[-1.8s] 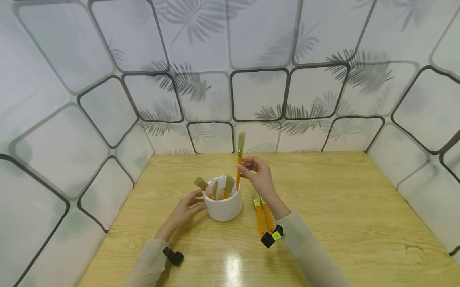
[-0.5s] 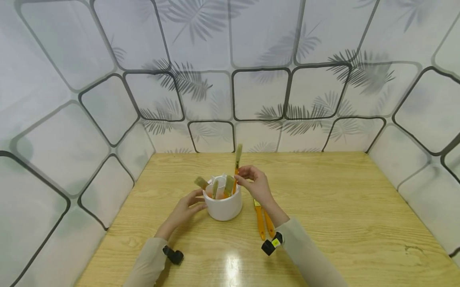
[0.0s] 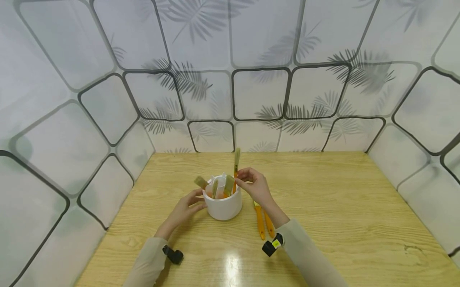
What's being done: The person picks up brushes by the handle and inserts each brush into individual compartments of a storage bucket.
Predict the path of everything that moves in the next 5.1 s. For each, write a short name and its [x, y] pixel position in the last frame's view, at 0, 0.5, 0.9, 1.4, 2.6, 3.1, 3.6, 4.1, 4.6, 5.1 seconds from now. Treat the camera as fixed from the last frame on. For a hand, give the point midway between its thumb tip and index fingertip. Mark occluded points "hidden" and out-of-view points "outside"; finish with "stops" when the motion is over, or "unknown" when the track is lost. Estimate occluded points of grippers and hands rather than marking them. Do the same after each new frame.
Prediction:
orange-handled paintbrush: [236, 174] [238, 173] [237, 182] [232, 192] stops
right hand: [236, 177] [237, 178] [243, 180] [250, 179] [254, 182] [256, 183] [258, 185] [258, 188] [260, 191] [263, 196]

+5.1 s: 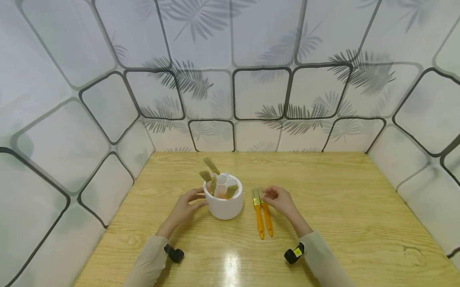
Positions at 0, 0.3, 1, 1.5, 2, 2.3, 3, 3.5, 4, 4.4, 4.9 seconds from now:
orange-handled paintbrush: [267, 212] [267, 212] [267, 213] [267, 213] [267, 212] [267, 212] [268, 207] [268, 201] [268, 197] [266, 195] [265, 193]
right hand: [263, 195] [264, 200] [266, 206] [266, 209] [266, 212] [266, 213] [267, 206] [267, 200] [266, 196] [265, 194] [264, 193]

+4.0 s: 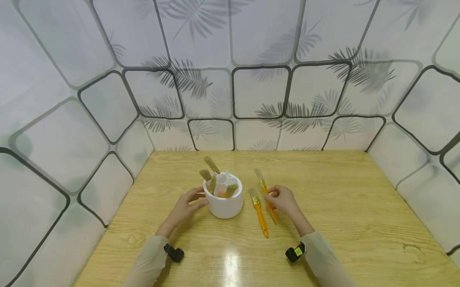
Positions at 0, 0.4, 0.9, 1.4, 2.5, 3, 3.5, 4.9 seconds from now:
orange-handled paintbrush: [267, 196] [266, 193] [265, 192] [262, 189] [256, 181] [254, 178] [252, 176] [246, 173]
right hand: [266, 195] [264, 193] [263, 192] [261, 190] [254, 182] [253, 180] [252, 178] [246, 175]

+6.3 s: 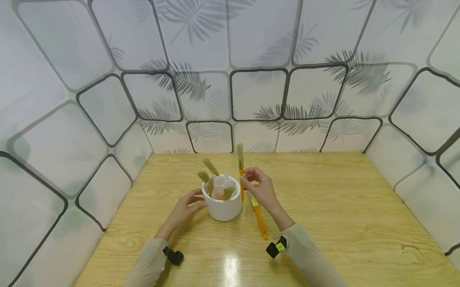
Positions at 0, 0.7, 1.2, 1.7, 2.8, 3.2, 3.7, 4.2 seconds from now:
orange-handled paintbrush: [242, 172] [240, 169] [240, 168] [238, 168] [236, 173] [235, 175] stops
right hand: [241, 176] [239, 173] [239, 171] [237, 171] [236, 177] [235, 179] [234, 181] [233, 183]

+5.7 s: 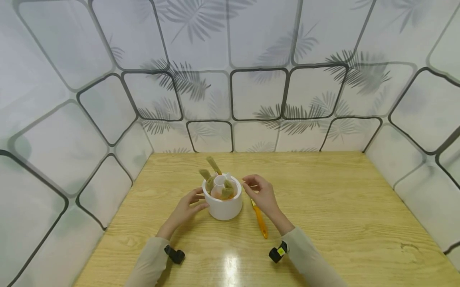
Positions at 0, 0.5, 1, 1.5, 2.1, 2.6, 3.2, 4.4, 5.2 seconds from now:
right hand: [243, 182] [246, 184] [247, 186] [249, 191] [251, 201] [251, 204] [253, 207] [257, 211] [259, 211]

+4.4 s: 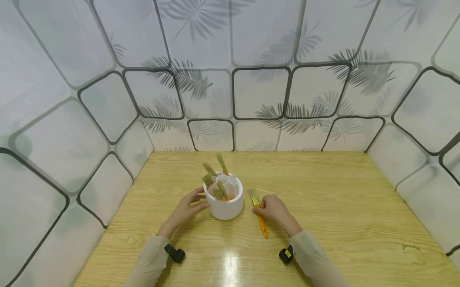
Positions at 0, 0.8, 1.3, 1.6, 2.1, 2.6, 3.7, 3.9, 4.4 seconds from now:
orange-handled paintbrush: [259, 213] [260, 212] [259, 210] [258, 208] [257, 204] [256, 199] [254, 192] [254, 192] [253, 189]
right hand: [258, 211] [260, 211] [256, 209] [255, 206] [254, 201] [254, 198] [252, 191] stops

